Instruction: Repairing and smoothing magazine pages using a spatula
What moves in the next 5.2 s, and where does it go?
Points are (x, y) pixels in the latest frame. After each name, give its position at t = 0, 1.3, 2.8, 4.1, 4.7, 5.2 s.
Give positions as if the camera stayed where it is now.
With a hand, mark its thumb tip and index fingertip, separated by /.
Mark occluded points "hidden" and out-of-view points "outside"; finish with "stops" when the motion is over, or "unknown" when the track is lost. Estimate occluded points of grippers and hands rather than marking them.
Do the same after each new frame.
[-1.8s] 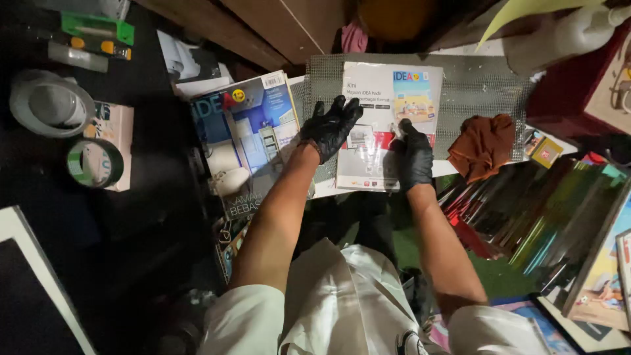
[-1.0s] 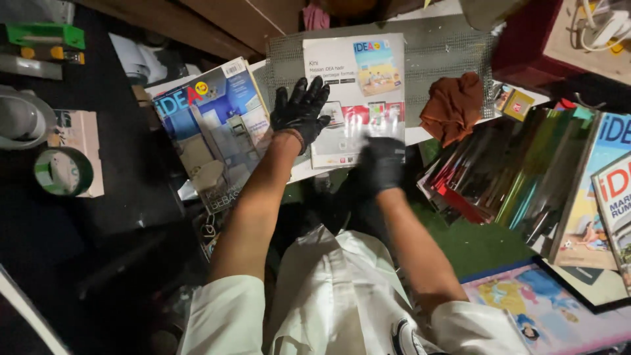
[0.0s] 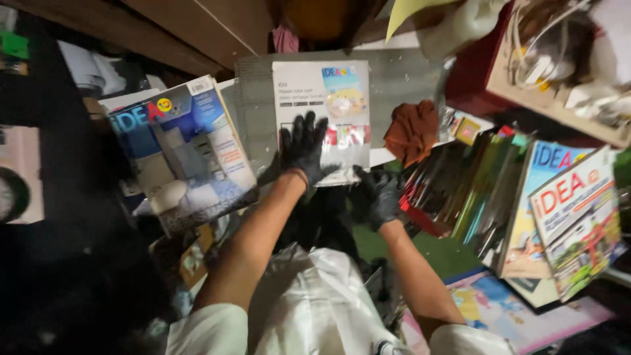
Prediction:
crumpled white tissue: hidden hidden (359, 158) (366, 110) (366, 103) (373, 93)
left hand: (330, 162)/(319, 120) (338, 173)/(329, 123) (357, 175)/(355, 145) (349, 178)/(351, 148) (353, 179)/(355, 148) (351, 181)/(350, 150)
right hand: (354, 180)/(353, 163) (369, 84)/(359, 73) (364, 164)/(369, 158) (364, 122)/(370, 116) (373, 111)/(372, 115) (385, 101)/(387, 98)

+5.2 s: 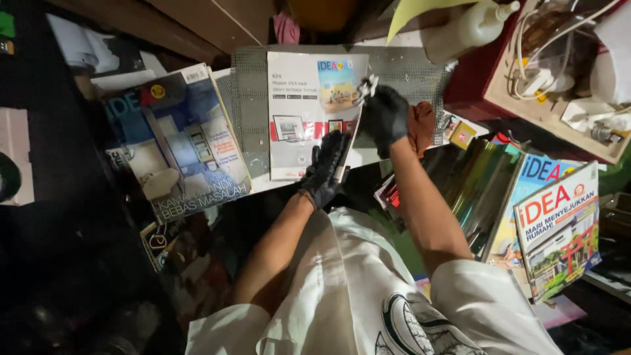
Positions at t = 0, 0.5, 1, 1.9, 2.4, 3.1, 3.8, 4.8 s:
iDEA magazine with yellow-blue front and white back cover: (314, 117) (313, 119) (310, 112) (310, 114) (310, 107) (312, 116) (390, 117) (378, 117)
crumpled white tissue: (368, 88) (339, 176) (347, 88) (348, 55) (373, 68) (364, 83) (329, 162) (319, 153)
left hand: (341, 173)/(342, 143) (341, 180)/(343, 148) (357, 187)/(346, 138) (282, 131)/(276, 96) (282, 130)/(277, 92) (266, 86)/(254, 71) (330, 142)/(335, 114) (341, 148)/(339, 133)
right hand: (379, 96)/(381, 93) (354, 165)/(354, 164) (353, 91)/(350, 87) (335, 62)/(347, 64) (363, 79)/(372, 80) (363, 102)/(374, 90) (339, 151)/(353, 138) (354, 149)/(367, 143)

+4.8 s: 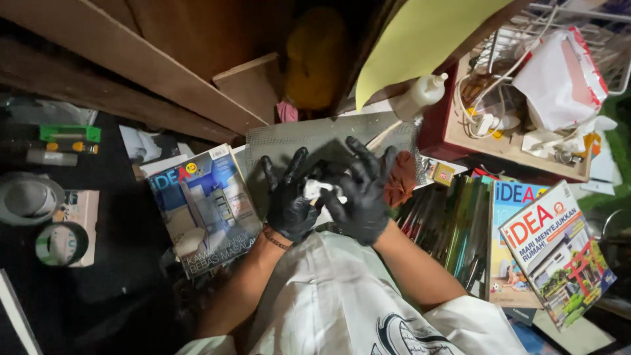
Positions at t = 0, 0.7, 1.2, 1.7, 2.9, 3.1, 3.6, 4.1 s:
iDEA magazine with yellow-blue front and white back cover: (357, 160) (352, 168) (361, 171) (376, 166) (367, 171) (364, 172) (368, 174) (369, 170)
crumpled white tissue: (318, 190) (401, 125) (394, 139) (326, 196) (391, 150) (380, 152) (394, 144) (419, 130)
left hand: (335, 185)/(331, 174) (328, 185)/(333, 169) (336, 191)/(339, 175) (343, 192)/(343, 178) (347, 192)/(347, 179) (348, 193)/(347, 177) (355, 193)/(353, 181) (349, 192)/(352, 185)
right hand: (344, 185)/(352, 179) (396, 135)/(402, 131) (395, 146)/(407, 133) (349, 189)/(355, 179) (387, 151)/(401, 152) (375, 158)/(395, 154) (408, 151)/(410, 143) (417, 134)/(431, 134)

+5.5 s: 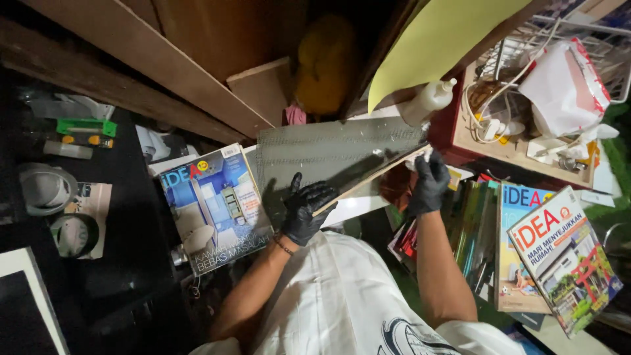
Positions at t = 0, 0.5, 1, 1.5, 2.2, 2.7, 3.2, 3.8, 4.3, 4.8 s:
iDEA magazine with yellow-blue front and white back cover: (373, 177) (367, 175) (376, 165) (384, 163) (362, 180) (369, 170) (369, 166) (368, 175) (375, 171) (381, 160)
crumpled white tissue: (422, 158) (384, 151) (369, 174) (330, 208) (388, 156) (352, 183) (353, 179) (419, 134) (418, 140) (337, 192)
left hand: (340, 198)/(340, 191) (347, 195)/(345, 186) (348, 193)/(343, 184) (346, 191)/(343, 183) (345, 198)/(343, 190) (326, 208)/(324, 198) (339, 207)/(334, 199) (335, 210)/(332, 204) (334, 211)/(330, 205) (339, 203)/(334, 197)
right hand: (419, 160)/(428, 161) (378, 160)/(390, 165) (367, 171)/(393, 156) (345, 202)/(355, 191) (386, 158)/(392, 154) (353, 186)/(354, 174) (356, 180)/(359, 174) (410, 139)/(422, 135) (412, 150)/(420, 146) (353, 187)/(348, 165)

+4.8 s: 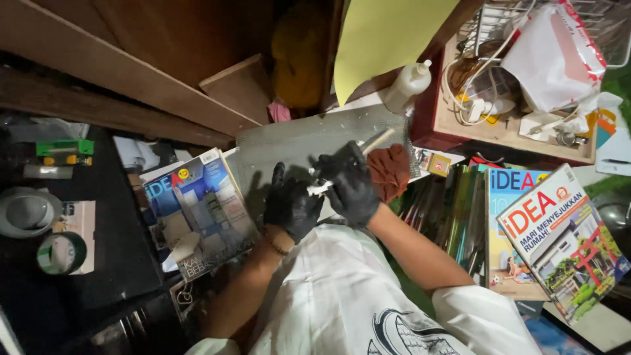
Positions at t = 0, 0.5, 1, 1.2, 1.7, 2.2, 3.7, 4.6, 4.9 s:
iDEA magazine with yellow-blue front and white back cover: (361, 151) (320, 167) (351, 165) (350, 166) (342, 165) (352, 149) (330, 175) (356, 165) (354, 162)
crumpled white tissue: (318, 187) (395, 110) (407, 123) (418, 124) (351, 135) (337, 165) (350, 134) (399, 129) (379, 129)
left hand: (324, 198)/(319, 193) (298, 220)/(266, 169) (312, 181)/(305, 178) (322, 181)/(318, 173) (327, 181)/(323, 175) (324, 185)/(321, 176) (320, 198)/(303, 191) (332, 182)/(323, 182) (336, 179)/(326, 180)
right hand: (335, 181)/(327, 159) (387, 110)/(396, 110) (410, 124)/(417, 119) (405, 126)/(424, 116) (347, 146)/(354, 142) (343, 173)/(349, 169) (350, 139)/(351, 138) (387, 136)/(395, 138) (373, 131)/(382, 133)

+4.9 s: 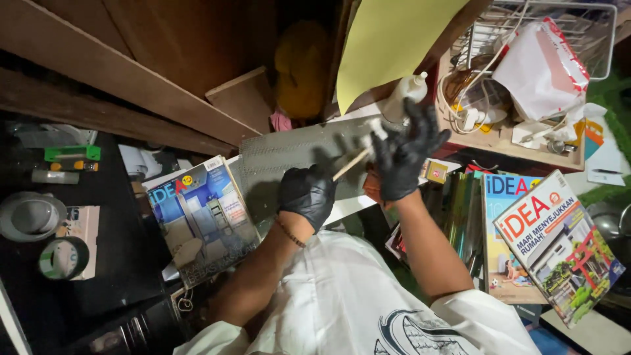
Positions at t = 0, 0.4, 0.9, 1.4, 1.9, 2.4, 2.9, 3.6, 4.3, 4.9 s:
iDEA magazine with yellow-blue front and white back cover: (350, 166) (353, 166) (347, 164) (330, 165) (316, 190) (324, 190) stops
crumpled white tissue: (374, 132) (386, 124) (407, 120) (367, 153) stops
left hand: (332, 183)/(323, 184) (335, 185)/(327, 188) (327, 184)/(319, 184) (335, 206)/(339, 188) (342, 213)/(338, 206) (319, 198)/(320, 202) (322, 209)/(312, 208) (313, 200)/(313, 183) (319, 205)/(321, 191) (332, 210)/(327, 184)
right hand: (368, 135)/(377, 137) (377, 128)/(392, 133) (402, 125)/(410, 130) (386, 162)/(392, 160) (349, 205)/(348, 201) (362, 194)/(357, 195) (352, 212)/(363, 193) (343, 201)/(348, 188) (339, 219)/(344, 198) (336, 219)/(345, 192)

